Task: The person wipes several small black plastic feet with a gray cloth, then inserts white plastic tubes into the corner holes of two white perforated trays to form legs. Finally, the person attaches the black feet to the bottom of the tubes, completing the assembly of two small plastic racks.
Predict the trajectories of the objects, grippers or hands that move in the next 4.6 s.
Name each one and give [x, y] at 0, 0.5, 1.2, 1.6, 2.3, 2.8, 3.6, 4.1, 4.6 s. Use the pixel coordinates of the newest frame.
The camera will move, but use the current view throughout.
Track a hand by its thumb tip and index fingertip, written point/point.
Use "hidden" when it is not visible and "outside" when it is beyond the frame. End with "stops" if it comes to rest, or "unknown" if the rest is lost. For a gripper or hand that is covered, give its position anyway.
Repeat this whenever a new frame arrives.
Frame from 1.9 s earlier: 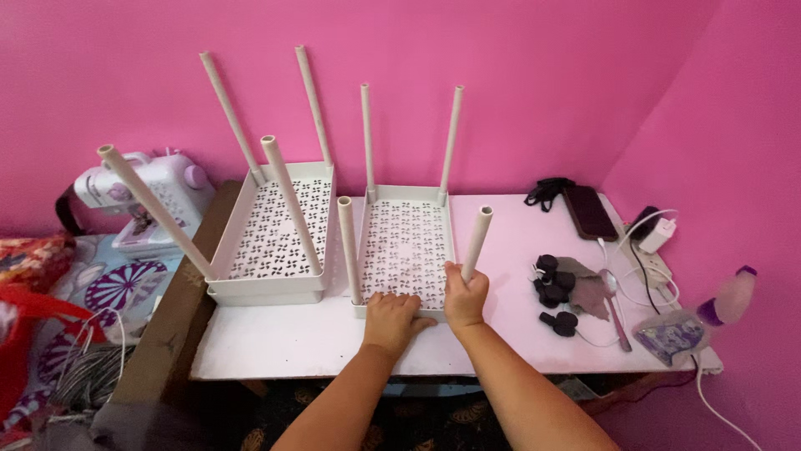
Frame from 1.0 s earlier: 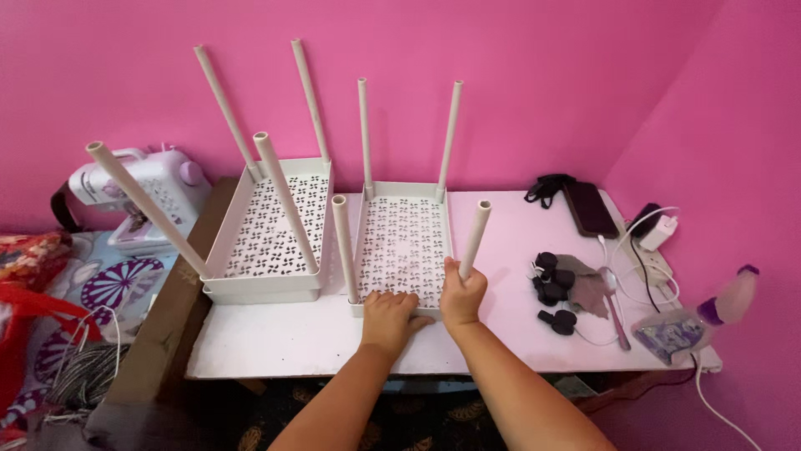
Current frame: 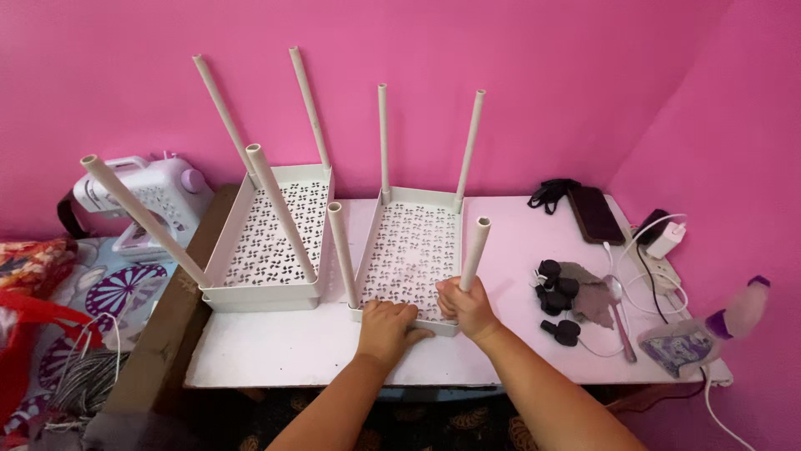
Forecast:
white perforated tray with legs: [413, 257] [400, 259] [395, 277] [396, 271] [429, 268] [505, 268] [536, 270] [532, 272] [520, 271]
white plastic tube: [473, 257] [468, 252] [467, 265] [467, 265] [489, 263] [442, 239] [444, 237] [421, 255] [395, 255]
left hand: [431, 335]/[411, 325] [431, 334]/[412, 323] [375, 315]/[327, 300] [356, 306]/[346, 290] [382, 310]/[375, 297] [413, 306]/[411, 290] [433, 306]/[411, 292] [425, 320]/[405, 299] [422, 323]/[412, 289]
right hand: [440, 282]/[459, 304] [447, 270]/[443, 292] [469, 291]/[517, 262] [443, 298]/[456, 275] [452, 321]/[473, 311] [472, 323]/[506, 299] [470, 302]/[494, 288] [448, 318]/[472, 303] [425, 306]/[435, 278]

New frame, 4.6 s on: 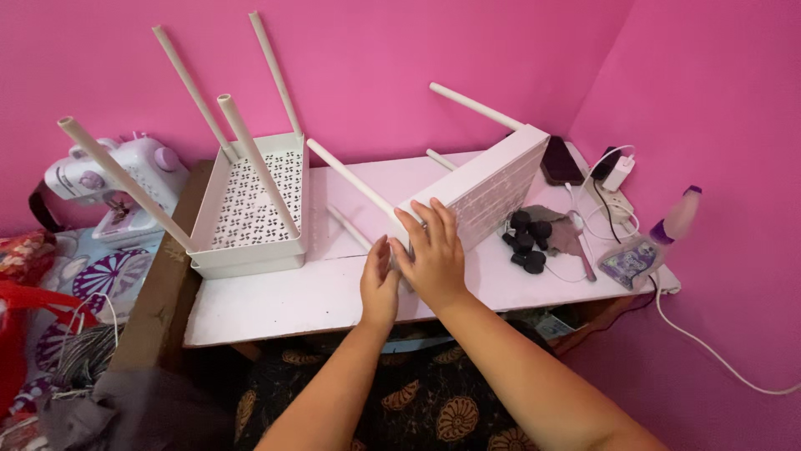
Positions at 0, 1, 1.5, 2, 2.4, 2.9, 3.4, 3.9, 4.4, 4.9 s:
white perforated tray with legs: [478, 203] [464, 211] [464, 213] [466, 210] [464, 209] [463, 205] [464, 205] [464, 205] [461, 207] [420, 209]
white plastic tube: [354, 180] [345, 176] [340, 177] [339, 174] [339, 173] [337, 174] [339, 171] [340, 171] [334, 164] [311, 150]
black caster wheel: [532, 262] [530, 266] [463, 248] [418, 254] [419, 246] [409, 240] [407, 237] [400, 241] [396, 237] [337, 223]
left hand: [397, 266]/[385, 237] [414, 264]/[373, 228] [413, 256]/[385, 199] [409, 255]/[386, 202] [409, 257]/[385, 202] [404, 256]/[387, 203] [404, 254]/[387, 200] [400, 254]/[388, 199] [397, 248]/[379, 197] [341, 236]/[322, 184]
right hand: [392, 240]/[399, 211] [525, 275]/[530, 259] [453, 256]/[458, 236] [405, 269]/[413, 236] [410, 250]/[414, 234] [409, 238]/[413, 230] [405, 233]/[420, 224] [419, 228]/[399, 243] [410, 236]/[419, 229] [502, 258]/[517, 233]

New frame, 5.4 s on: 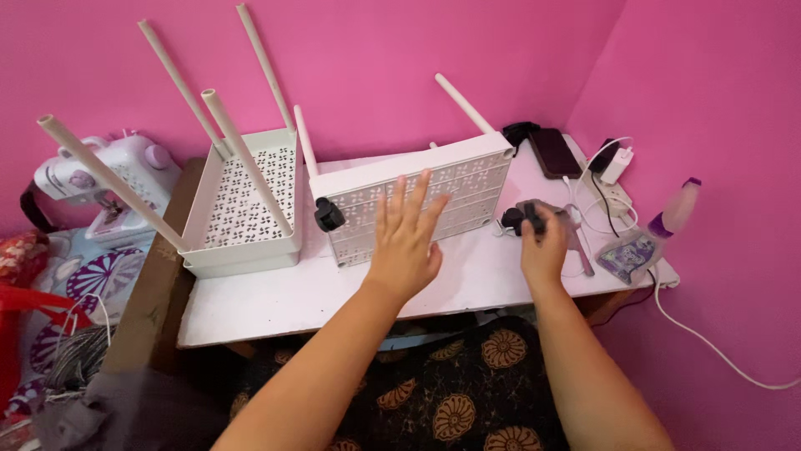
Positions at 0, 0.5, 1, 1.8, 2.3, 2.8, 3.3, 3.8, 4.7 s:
white perforated tray with legs: [413, 200] [410, 197] [402, 201] [403, 203] [402, 202] [404, 201] [404, 201] [404, 203] [423, 187]
white plastic tube: [305, 140] [311, 138] [310, 136] [311, 138] [311, 135] [310, 133] [310, 133] [308, 135] [317, 119]
black caster wheel: [328, 215] [330, 213] [314, 214] [313, 218] [313, 213] [313, 211] [313, 211] [314, 213] [321, 176]
black caster wheel: [533, 219] [524, 180] [513, 182] [508, 181] [505, 181] [502, 178] [502, 178] [503, 180] [531, 142]
left hand: [427, 246]/[444, 194] [477, 188]/[470, 130] [469, 198]/[456, 150] [456, 209]/[458, 159] [456, 206]/[460, 155] [455, 198]/[474, 138] [363, 264]/[326, 255] [350, 246]/[318, 232] [350, 217]/[340, 212]
right hand: [523, 222]/[535, 207] [512, 187]/[533, 171] [500, 190]/[524, 171] [495, 185]/[519, 178] [495, 175]/[517, 169] [516, 242]/[534, 217] [518, 237]/[526, 213] [518, 220]/[540, 210] [500, 208]/[513, 189]

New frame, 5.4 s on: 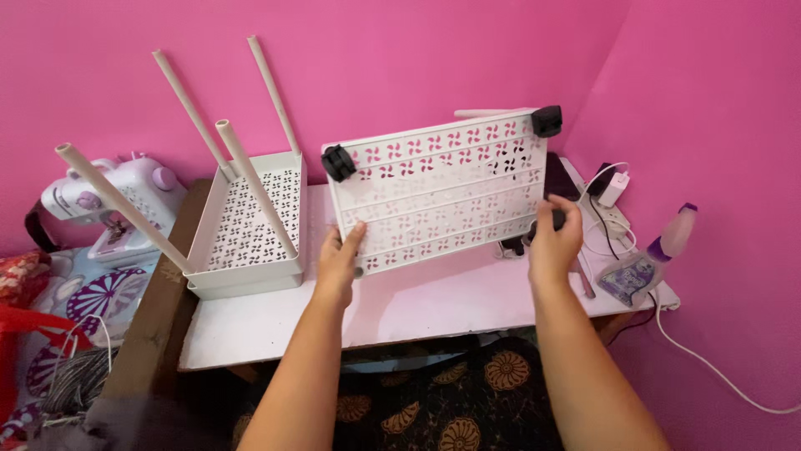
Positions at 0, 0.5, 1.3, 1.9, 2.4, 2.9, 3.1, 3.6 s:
white perforated tray with legs: [441, 192] [451, 175] [467, 172] [467, 176] [470, 179] [471, 193] [459, 192] [440, 181]
white plastic tube: [323, 146] [330, 148] [336, 151] [341, 152] [339, 156] [344, 142] [337, 148] [318, 153]
black caster wheel: [338, 163] [362, 152] [383, 137] [381, 146] [387, 158] [404, 167] [386, 170] [346, 167]
black caster wheel: [547, 121] [550, 97] [560, 85] [567, 92] [569, 99] [572, 134] [564, 129] [540, 98]
black caster wheel: [551, 222] [435, 255] [419, 275] [405, 274] [408, 279] [398, 284] [392, 280] [376, 284]
left hand: [361, 225]/[360, 224] [380, 217]/[380, 217] [383, 214]/[395, 221] [381, 218]/[394, 226] [386, 226]/[398, 226] [388, 230]/[393, 232] [376, 230]/[384, 231] [364, 225]/[371, 220]
right hand: [540, 206]/[547, 202] [426, 268]/[445, 245] [411, 288]/[404, 259] [394, 282]/[417, 267] [393, 278]/[416, 266] [389, 295]/[405, 274] [373, 279]/[397, 270] [480, 246]/[470, 253]

